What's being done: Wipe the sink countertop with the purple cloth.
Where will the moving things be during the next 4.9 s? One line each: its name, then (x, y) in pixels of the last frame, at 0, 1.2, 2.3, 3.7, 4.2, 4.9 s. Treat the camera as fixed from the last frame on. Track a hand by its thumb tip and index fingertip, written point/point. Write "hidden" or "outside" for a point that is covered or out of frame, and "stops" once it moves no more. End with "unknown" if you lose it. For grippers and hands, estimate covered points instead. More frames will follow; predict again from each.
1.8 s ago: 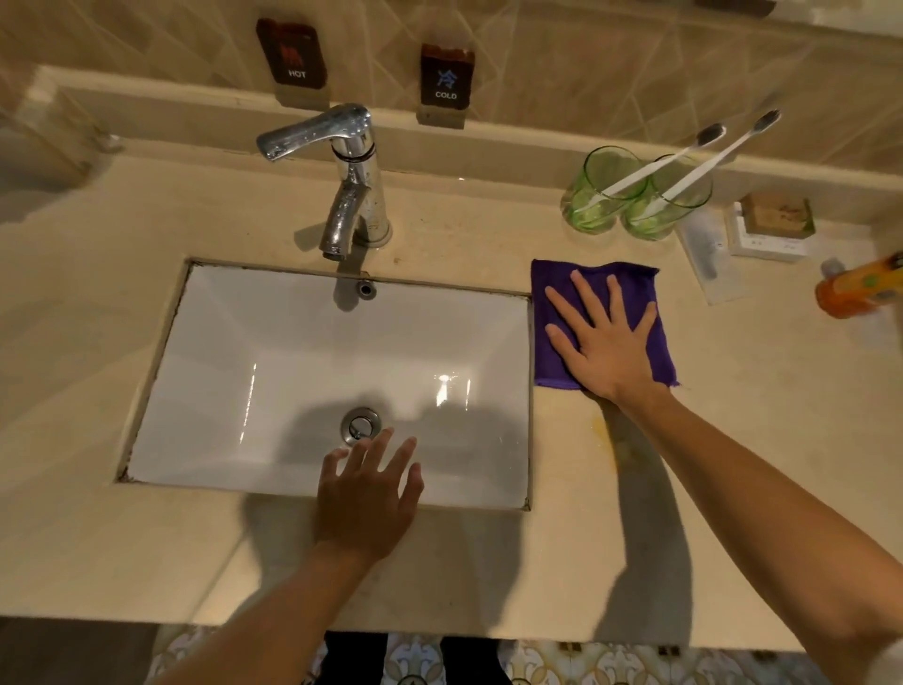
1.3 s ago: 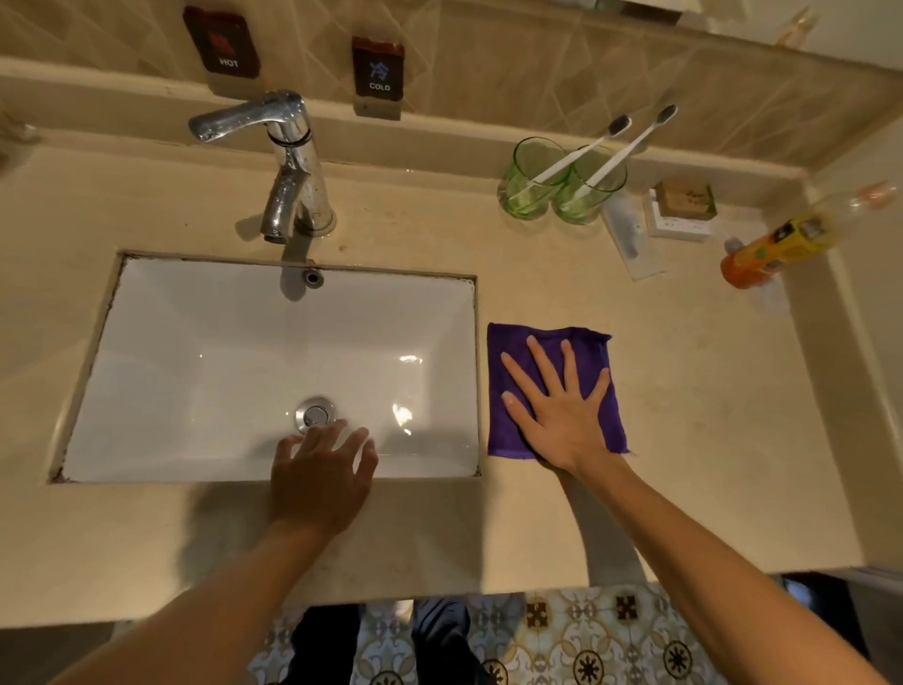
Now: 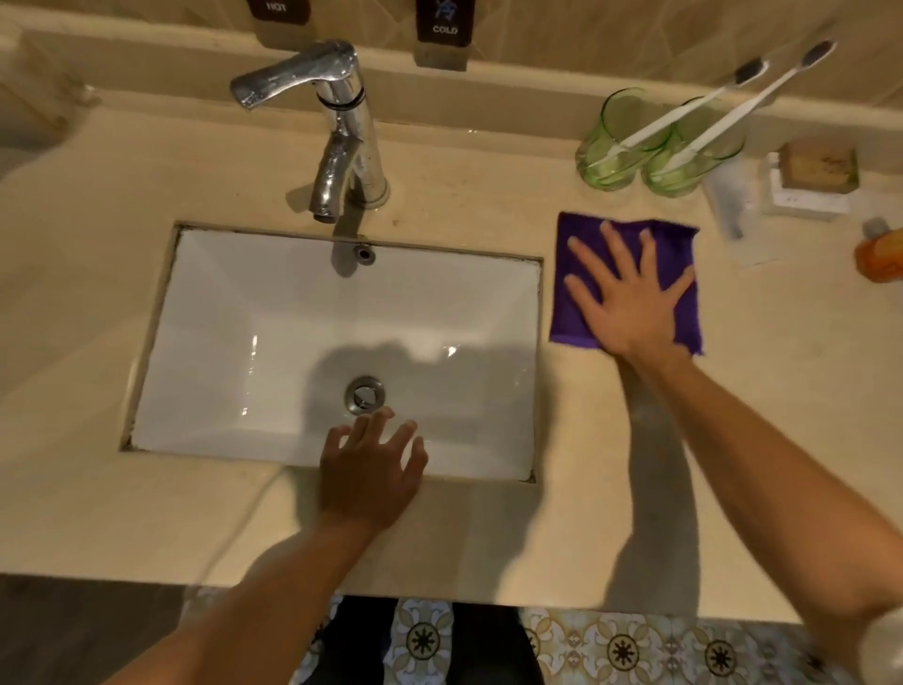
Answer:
purple cloth: (626, 282) (620, 558) (385, 543) (432, 550) (144, 522) (503, 547)
left hand: (413, 443)/(407, 435) (410, 438)/(405, 422) (101, 448)/(111, 398) (97, 446)/(105, 398) (33, 435)/(41, 384) (30, 432)/(35, 383)
right hand: (574, 280)/(581, 242) (560, 563)/(565, 507) (326, 536)/(341, 477) (387, 538)/(399, 483) (79, 519)/(89, 461) (467, 525)/(488, 475)

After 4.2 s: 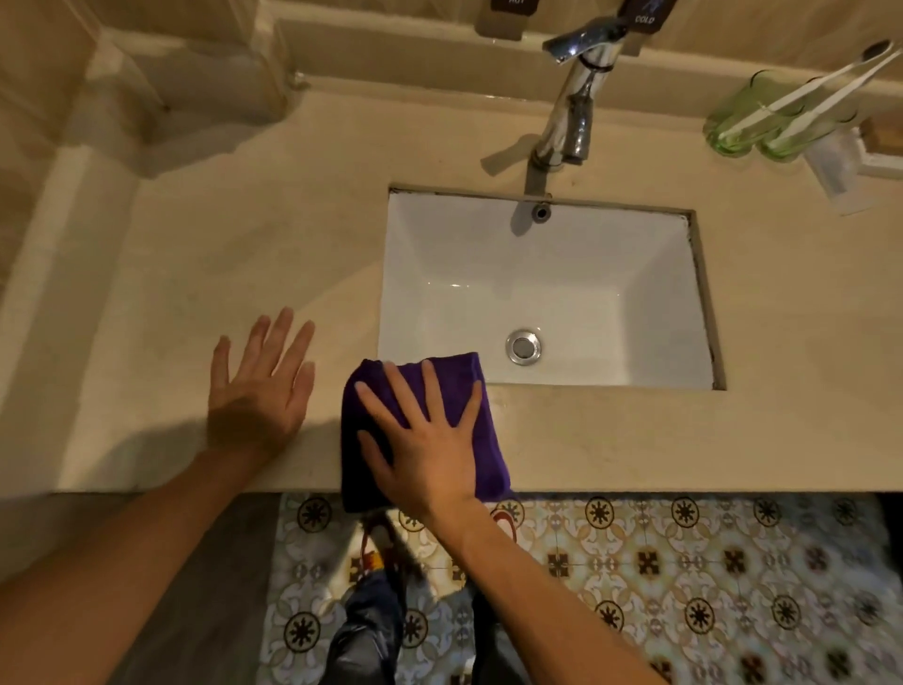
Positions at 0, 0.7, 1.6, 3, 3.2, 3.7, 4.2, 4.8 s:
purple cloth: (422, 432) (724, 436) (345, 447) (358, 125) (351, 158) (330, 370) (334, 333) (360, 144)
left hand: (301, 366)/(301, 321) (299, 363)/(297, 320) (255, 315)/(268, 300) (262, 292)/(261, 252) (262, 293)/(260, 253) (254, 289)/(253, 250) (257, 289)/(260, 254) (261, 292)/(260, 254)
right hand: (366, 432)/(367, 381) (688, 421)/(687, 385) (290, 467)/(292, 417) (315, 106)/(324, 82) (306, 145)/(315, 116) (290, 372)/(290, 324) (295, 321)/(297, 281) (319, 128)/(322, 101)

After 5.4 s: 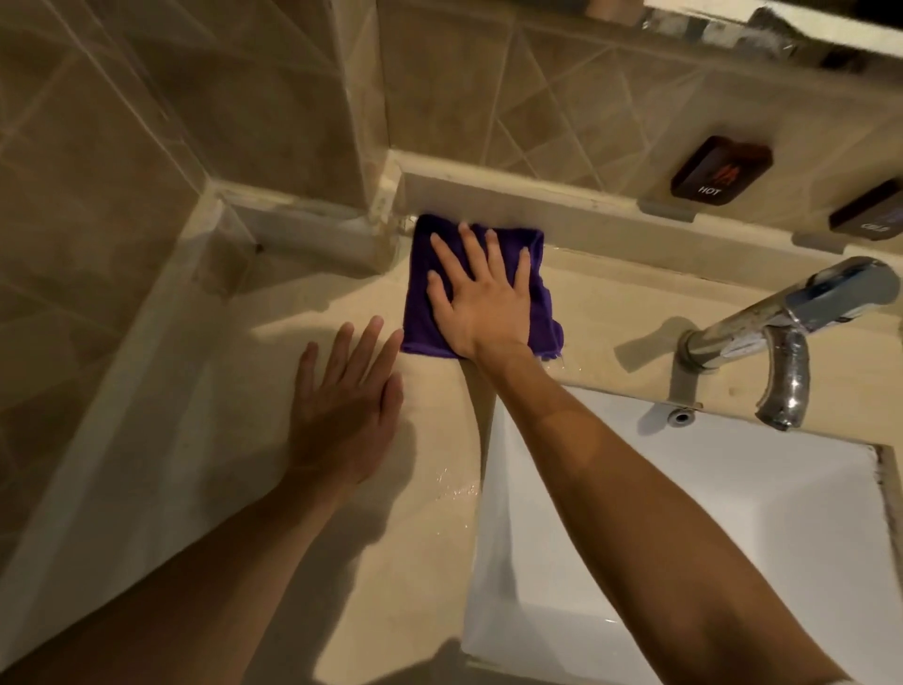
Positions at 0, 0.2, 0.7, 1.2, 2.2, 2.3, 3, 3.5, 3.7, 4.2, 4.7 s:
purple cloth: (478, 290) (508, 301) (623, 332) (488, 309) (623, 335) (622, 333) (629, 356) (717, 420) (819, 427) (849, 389) (794, 357)
left hand: (390, 374)/(387, 329) (389, 374)/(389, 330) (388, 378)/(389, 329) (389, 377)/(389, 329) (391, 380)/(391, 333) (390, 380)/(390, 333) (391, 383)/(391, 336) (393, 381)/(389, 336) (384, 375)/(383, 331) (525, 336)/(526, 291) (542, 338)/(532, 307)
right hand: (436, 273)/(440, 236) (464, 285)/(468, 248) (583, 309)/(589, 271) (436, 293)/(440, 252) (579, 320)/(586, 283) (578, 308)/(586, 270) (604, 347)/(590, 308) (698, 428)/(667, 396) (786, 424)/(763, 384) (815, 365)/(814, 326) (737, 324)/(736, 284)

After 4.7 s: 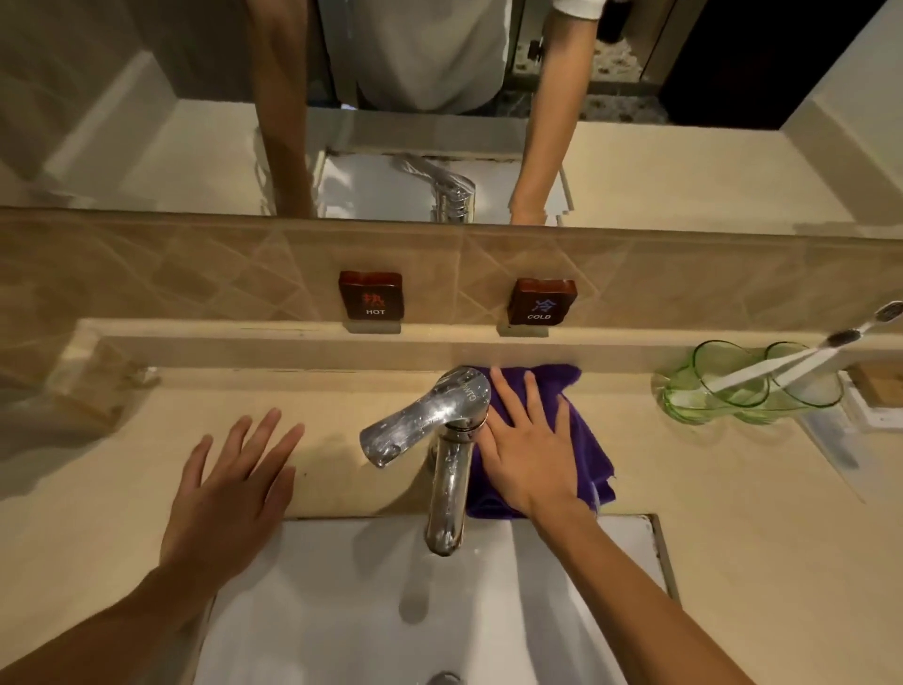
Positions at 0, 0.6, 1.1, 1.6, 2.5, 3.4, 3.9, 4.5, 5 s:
purple cloth: (536, 442) (623, 444) (546, 461) (594, 453) (805, 664) (782, 634) outside outside (779, 632)
right hand: (479, 418)/(474, 377) (576, 426)/(575, 388) (491, 439)/(491, 397) (549, 433)/(547, 393) (759, 650)/(740, 575) (711, 602)/(696, 542) outside/(739, 670) outside/(733, 658) (715, 593)/(699, 532)

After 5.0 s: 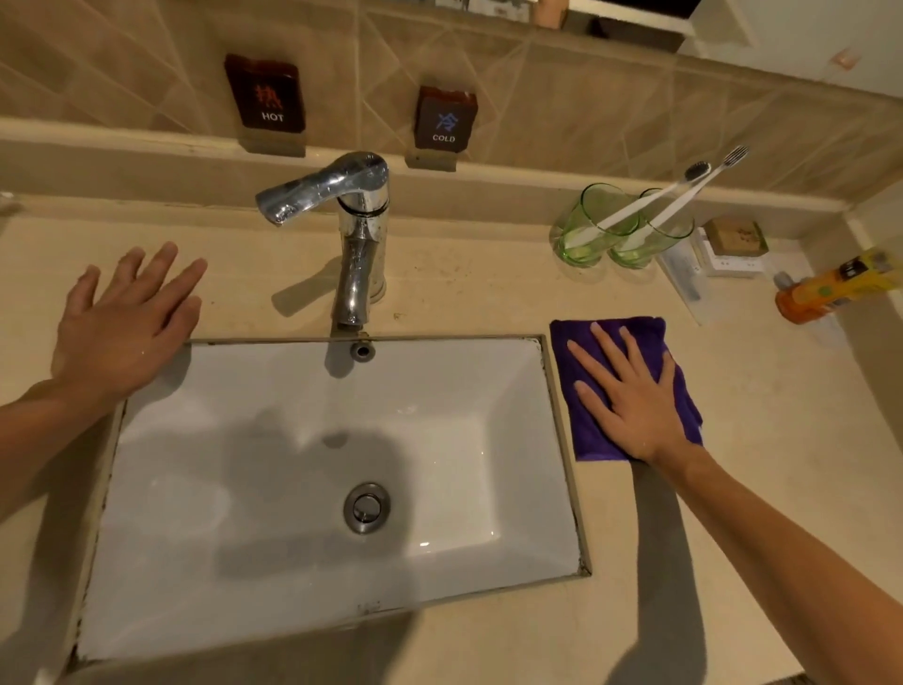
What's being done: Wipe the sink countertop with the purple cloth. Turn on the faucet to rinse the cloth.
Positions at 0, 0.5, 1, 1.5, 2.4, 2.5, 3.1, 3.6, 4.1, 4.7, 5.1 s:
purple cloth: (621, 390) (629, 435) (627, 438) (640, 433) stops
chrome faucet lever handle: (322, 185) (322, 185) (322, 185) (322, 185) (328, 184) (330, 185) (319, 167) (321, 171) (339, 166) stops
left hand: (189, 297)/(193, 260) (180, 303)/(187, 276) (52, 410)/(83, 388) (103, 479)/(113, 420) (97, 477)/(103, 414) (97, 477)/(103, 414) (100, 478)/(109, 415) (108, 473)/(118, 414) (21, 437)/(65, 413) outside (135, 617)/(155, 497)
right hand: (583, 383)/(576, 342) (591, 433)/(582, 386) (564, 392)/(566, 389) (389, 397)/(401, 376) (270, 209)/(298, 172) (278, 214)/(301, 166) (283, 154)/(309, 116) (283, 157)/(297, 126) (356, 187)/(386, 218) (416, 531)/(437, 411) (482, 566)/(498, 466)

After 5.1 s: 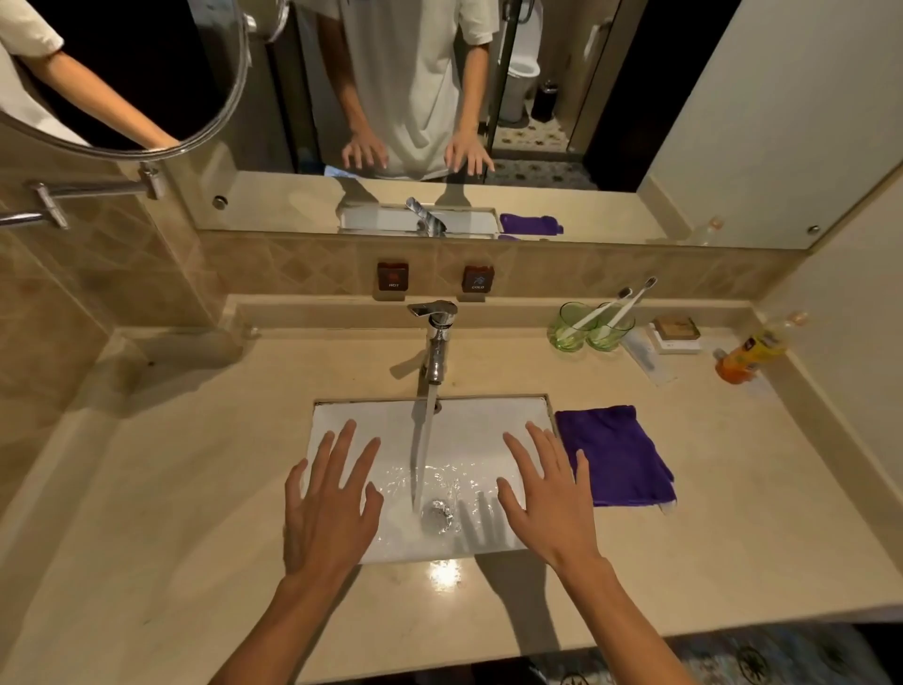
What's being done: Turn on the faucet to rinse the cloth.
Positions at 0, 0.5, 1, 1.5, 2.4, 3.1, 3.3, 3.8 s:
purple cloth: (614, 456) (614, 456) (614, 456) (614, 456) (618, 455) (559, 457) (501, 469) (433, 461)
left hand: (364, 488)/(369, 442) (492, 469)/(491, 427) (573, 476)/(563, 441) (577, 445)/(546, 436) (591, 441)/(585, 447) (527, 443)/(519, 433) (466, 456)/(467, 446) (407, 448)/(409, 434)
right hand: (506, 480)/(512, 438) (610, 470)/(607, 434) (668, 449)/(656, 428) (638, 437)/(640, 419) (632, 437)/(638, 442) (583, 445)/(577, 421) (528, 454)/(525, 426) (470, 448)/(460, 425)

